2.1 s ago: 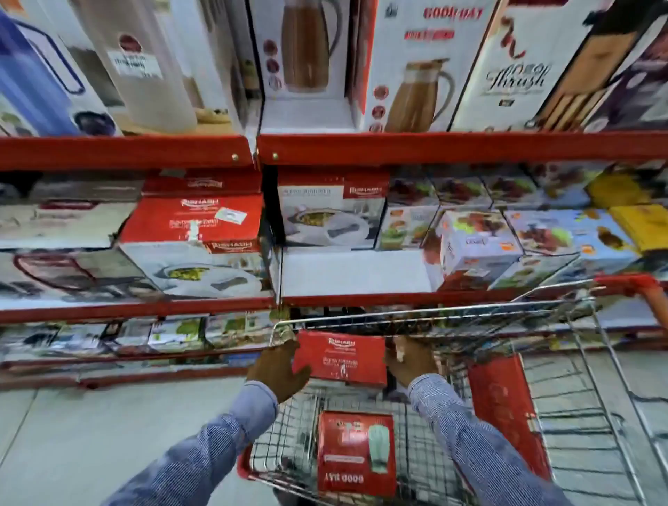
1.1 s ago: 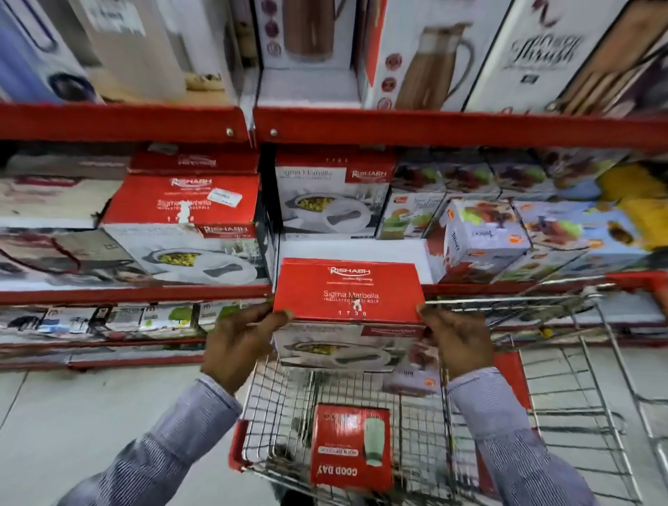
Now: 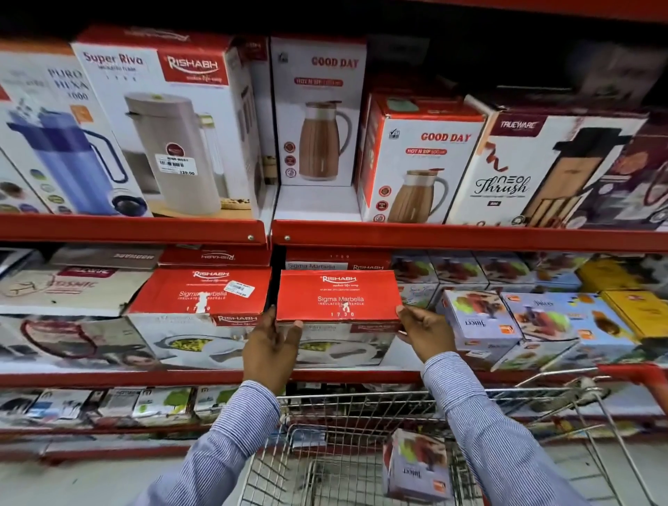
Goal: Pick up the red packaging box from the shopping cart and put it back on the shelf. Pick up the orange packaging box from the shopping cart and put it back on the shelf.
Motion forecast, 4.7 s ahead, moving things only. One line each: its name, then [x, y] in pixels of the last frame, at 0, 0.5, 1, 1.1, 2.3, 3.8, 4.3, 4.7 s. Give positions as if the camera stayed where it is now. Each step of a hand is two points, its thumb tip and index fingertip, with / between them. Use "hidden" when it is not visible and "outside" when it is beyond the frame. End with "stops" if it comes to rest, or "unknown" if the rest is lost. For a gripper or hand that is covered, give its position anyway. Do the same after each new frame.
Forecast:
orange-topped Good Day blue flask box: outside outside outside outside [413, 377] [317, 134] [316, 143] [311, 143]
left hand: [296, 328]/[274, 307] [321, 356]/[283, 315] outside outside [296, 320]/[311, 290] [270, 55]/[273, 57] [281, 92]/[263, 36] [370, 253]/[358, 175]
right hand: [397, 307]/[391, 306] [393, 301]/[391, 305] [396, 495]/outside outside [451, 301]/[455, 265] [371, 58]/[368, 65] [370, 79]/[371, 49] [402, 224]/[430, 155]

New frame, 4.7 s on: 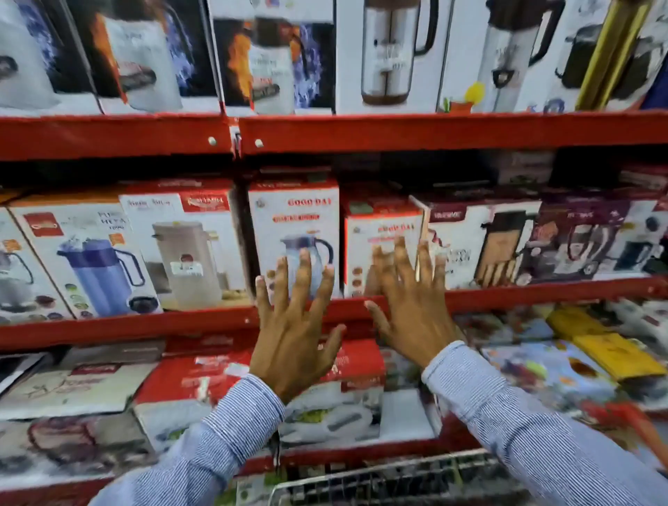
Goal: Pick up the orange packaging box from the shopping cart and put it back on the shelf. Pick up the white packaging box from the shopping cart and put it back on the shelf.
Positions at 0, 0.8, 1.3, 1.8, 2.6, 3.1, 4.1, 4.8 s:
small white juicer box: hidden outside outside [463, 505] [436, 409] [421, 397] stops
left hand: [344, 326]/[328, 267] outside outside outside/[429, 504] [410, 432]/[402, 407] [391, 425]/[387, 397] [421, 397]/[402, 364] [416, 413]/[410, 362]
right hand: [368, 299]/[381, 246] outside outside [488, 491]/[482, 491] [462, 411]/[462, 403] [450, 409]/[446, 397] [440, 406]/[429, 358] [444, 412]/[423, 356]

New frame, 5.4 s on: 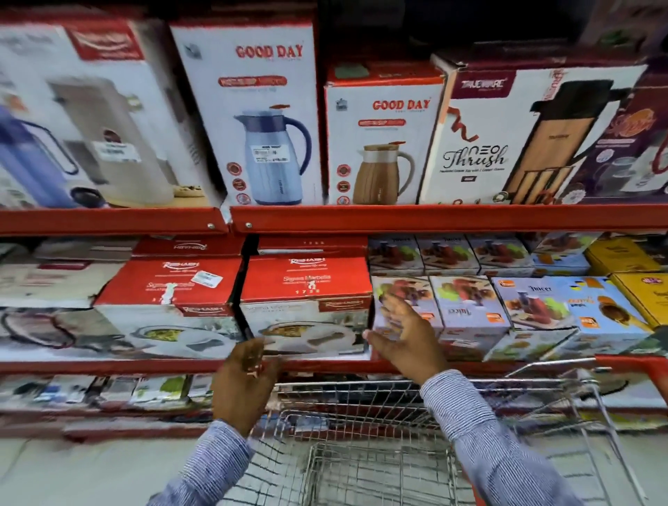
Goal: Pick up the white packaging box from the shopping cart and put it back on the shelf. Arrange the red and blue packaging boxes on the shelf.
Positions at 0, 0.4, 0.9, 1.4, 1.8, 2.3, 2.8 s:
red Rishabh casserole box: [307, 305] [271, 313] [277, 314] stops
orange-topped Good Day blue flask box: [256, 117] [256, 117] [256, 117] [256, 117] [256, 117] [227, 117] [228, 119]
left hand: [284, 362]/[267, 346] [256, 355]/[231, 334] [256, 355]/[226, 329] [256, 359]/[230, 334] [216, 317]/[208, 302] [226, 211]/[201, 186] [221, 211]/[199, 183]
right hand: [364, 333]/[382, 291] [331, 338]/[349, 302] [342, 350]/[352, 312] [341, 352]/[356, 313] [345, 299]/[348, 271] [268, 212]/[295, 177] [274, 213]/[294, 179]

